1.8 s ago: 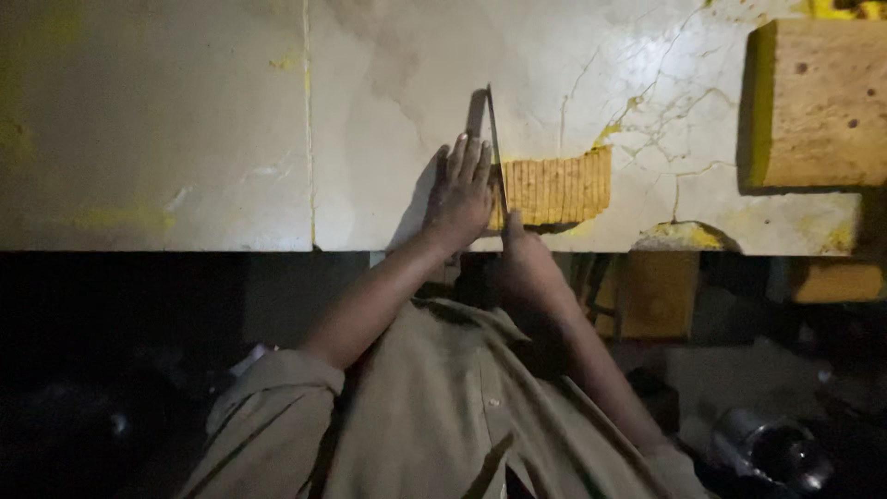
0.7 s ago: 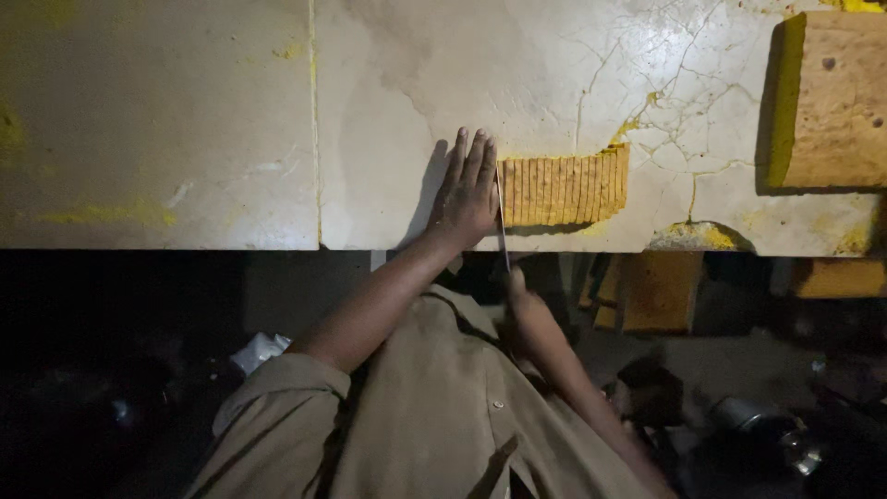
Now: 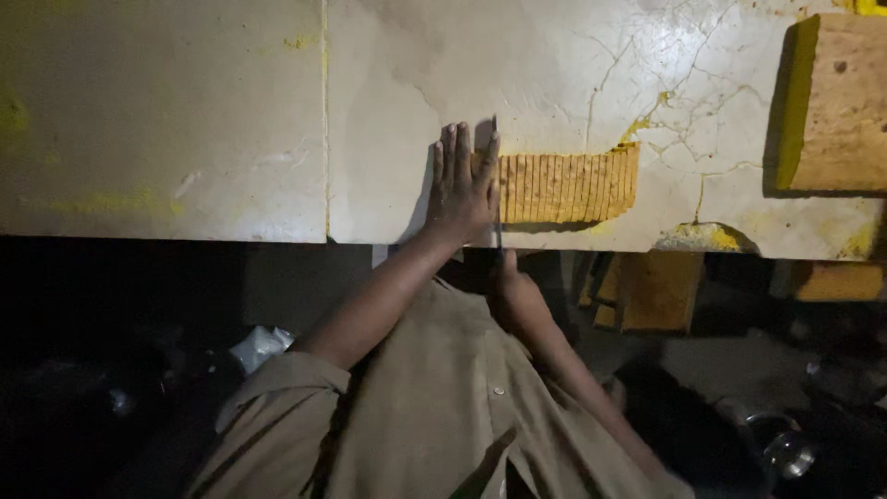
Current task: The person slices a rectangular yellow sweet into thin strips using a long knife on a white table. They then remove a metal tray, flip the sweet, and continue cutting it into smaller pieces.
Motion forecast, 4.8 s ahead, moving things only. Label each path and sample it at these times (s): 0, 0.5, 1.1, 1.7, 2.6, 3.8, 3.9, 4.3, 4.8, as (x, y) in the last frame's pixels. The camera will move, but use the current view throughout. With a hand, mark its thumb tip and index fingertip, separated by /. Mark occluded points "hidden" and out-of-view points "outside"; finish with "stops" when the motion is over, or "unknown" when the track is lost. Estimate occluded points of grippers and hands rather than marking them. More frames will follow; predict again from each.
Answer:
long knife: (498, 194) (503, 233) (493, 216) (491, 134) (478, 152) (583, 110) (583, 112) outside outside
fully sliced yellow sweet block: (554, 187) (554, 187) (554, 187) (554, 187) (554, 187) (537, 183) (523, 183) (354, 20) hidden
left hand: (495, 181)/(492, 133) (487, 181)/(487, 134) (482, 182)/(480, 134) (469, 179)/(460, 130) (461, 170)/(448, 142) (492, 230)/(463, 175) (479, 228)/(452, 176) (329, 88)/(271, 33) (348, 141)/(314, 101)
right hand: (502, 289)/(515, 257) (512, 287)/(498, 300) (479, 297)/(498, 265) (471, 237)/(498, 202) (476, 256)/(491, 231) (604, 200)/(607, 178) (593, 198)/(595, 178) (451, 103)/(462, 83) outside

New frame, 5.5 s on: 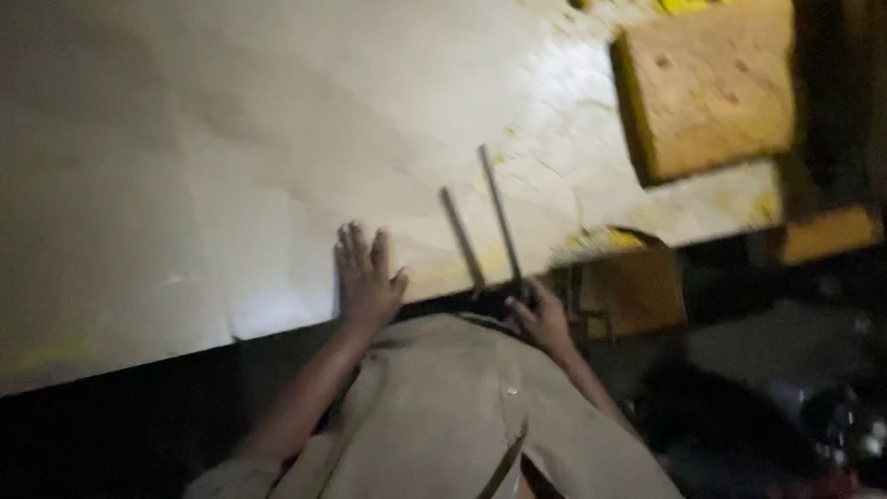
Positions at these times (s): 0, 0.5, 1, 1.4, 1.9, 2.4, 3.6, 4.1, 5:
long knife: (503, 229) (610, 238) (704, 159) (622, 120) (538, 217) (497, 240) (525, 249) (484, 210) (476, 191)
rectangular yellow sweet block with dark spot: (663, 100) (663, 100) (652, 109) (541, 171) (446, 229) (417, 242) (404, 245) (410, 241) (416, 245)
left hand: (404, 270)/(380, 224) (581, 214)/(592, 178) (644, 65)/(643, 32) (498, 142)/(480, 102) (494, 256)/(474, 185) (484, 263)/(474, 199) (504, 280)/(497, 266) (476, 231)/(465, 192) (479, 231)/(463, 190)
right hand: (508, 297)/(518, 276) (601, 308)/(617, 293) (661, 220)/(666, 218) (609, 206)/(617, 193) (549, 284)/(551, 270) (518, 306)/(521, 286) (523, 324)/(534, 309) (500, 287)/(509, 258) (481, 291)/(501, 243)

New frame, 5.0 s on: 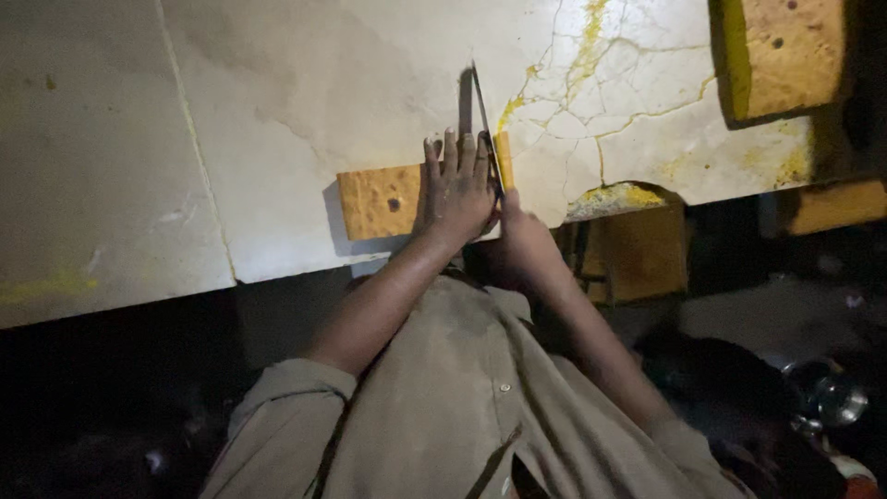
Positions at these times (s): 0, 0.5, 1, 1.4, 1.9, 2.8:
long knife: (491, 139) (489, 146) (496, 199) (484, 166) (478, 136) (473, 164)
left hand: (493, 184)/(478, 136) (489, 180)/(476, 131) (485, 185)/(471, 140) (476, 184)/(464, 136) (475, 178)/(461, 133) (468, 186)/(454, 144)
right hand: (492, 249)/(515, 198) (497, 245)/(516, 208) (519, 286)/(519, 247) (492, 271)/(510, 219) (492, 237)/(506, 197) (479, 269)/(503, 219)

